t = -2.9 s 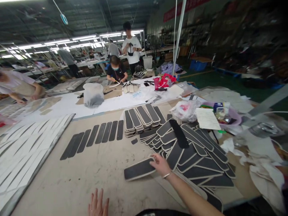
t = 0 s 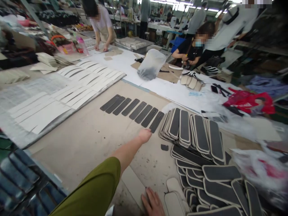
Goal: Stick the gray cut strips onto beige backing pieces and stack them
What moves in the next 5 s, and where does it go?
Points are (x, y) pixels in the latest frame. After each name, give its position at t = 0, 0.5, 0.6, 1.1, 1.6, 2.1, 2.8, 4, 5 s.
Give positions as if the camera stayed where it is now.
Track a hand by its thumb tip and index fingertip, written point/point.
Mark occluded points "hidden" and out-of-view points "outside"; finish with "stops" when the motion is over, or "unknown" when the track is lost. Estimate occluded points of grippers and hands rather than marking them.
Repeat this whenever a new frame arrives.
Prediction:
gray cut strip: (157, 122) (156, 120) (157, 122) (138, 192) outside (137, 187) stops
left hand: (148, 136)/(148, 137) (152, 133)/(153, 134) (154, 134)/(153, 134) (118, 201)/(118, 207) outside (119, 174)/(118, 178) (120, 174)/(120, 173) stops
right hand: (144, 209)/(141, 197) (148, 199)/(144, 191) (147, 200)/(146, 187) (162, 185)/(157, 176) outside/(153, 214) (155, 203)/(154, 206) (154, 202)/(153, 206) (154, 200)/(153, 207) (156, 203)/(159, 211)

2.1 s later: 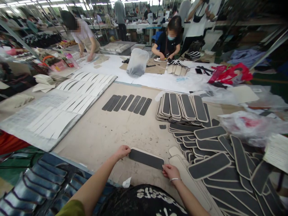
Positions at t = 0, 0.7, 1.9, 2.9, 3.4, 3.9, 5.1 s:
beige backing piece: (147, 158) (148, 159) (148, 159) (147, 158) (139, 151) (146, 157) (147, 157)
gray cut strip: (146, 159) (147, 159) (148, 159) (147, 158) (139, 151) (146, 156) (147, 157)
left hand: (129, 151)/(129, 154) (131, 152)/(131, 152) (130, 153)/(131, 152) (130, 153)/(129, 151) (128, 153)/(129, 151) (128, 151)/(130, 150) (135, 160)/(137, 148)

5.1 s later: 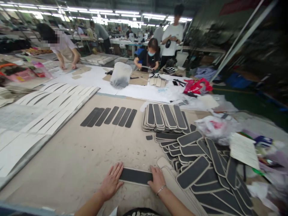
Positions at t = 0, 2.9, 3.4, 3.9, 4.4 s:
beige backing piece: (136, 176) (194, 177) (216, 182) (217, 185) (217, 185)
gray cut strip: (136, 176) (194, 177) (216, 182) (217, 185) (217, 185)
gray cut strip: (131, 118) (132, 117) (136, 143) (139, 192) (139, 179)
left hand: (123, 182)/(125, 167) (132, 126)/(131, 127) (127, 146)/(128, 148) (117, 189)/(118, 190) (119, 172)/(120, 175)

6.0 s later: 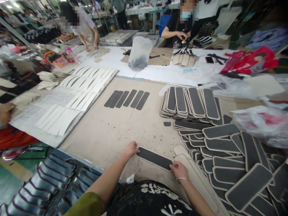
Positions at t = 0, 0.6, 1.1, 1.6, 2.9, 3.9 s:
left hand: (140, 152)/(138, 147) (139, 152)/(138, 148) (139, 151)/(138, 148) (139, 151)/(138, 148) (145, 158)/(146, 154) (142, 159)/(144, 148)
right hand: (171, 165)/(172, 167) (171, 165)/(173, 168) (172, 165)/(173, 168) (172, 164)/(173, 167) (166, 174)/(167, 161) (167, 165)/(168, 151)

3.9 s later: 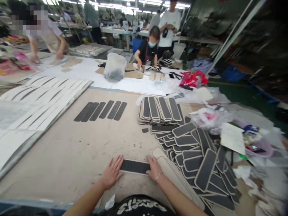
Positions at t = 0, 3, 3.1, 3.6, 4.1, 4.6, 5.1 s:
beige backing piece: (135, 167) (132, 176) stops
gray cut strip: (135, 167) (203, 144) stops
gray cut strip: (120, 111) (124, 112) (126, 115) (129, 179) (132, 181) (132, 177) (133, 177)
left hand: (123, 173)/(125, 160) (120, 120)/(121, 120) (119, 124)/(121, 124) (113, 183)/(114, 183) (112, 173)/(111, 175) (113, 167)/(112, 171) (114, 171)/(112, 169)

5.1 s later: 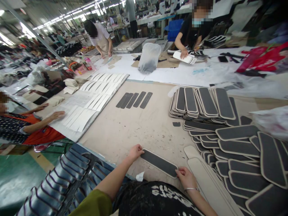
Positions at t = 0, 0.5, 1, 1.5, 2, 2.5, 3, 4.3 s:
left hand: (143, 152)/(142, 150) (143, 151)/(142, 151) (143, 152)/(142, 151) (143, 152)/(141, 150) (164, 177)/(166, 162) (153, 164)/(155, 152) (153, 164)/(156, 153) (151, 167)/(152, 154)
right hand: (176, 169)/(178, 170) (177, 169)/(179, 170) (177, 170)/(179, 170) (176, 170)/(179, 171) (176, 170)/(179, 171) (177, 169)/(178, 170) (181, 170)/(179, 166) (171, 181)/(171, 165)

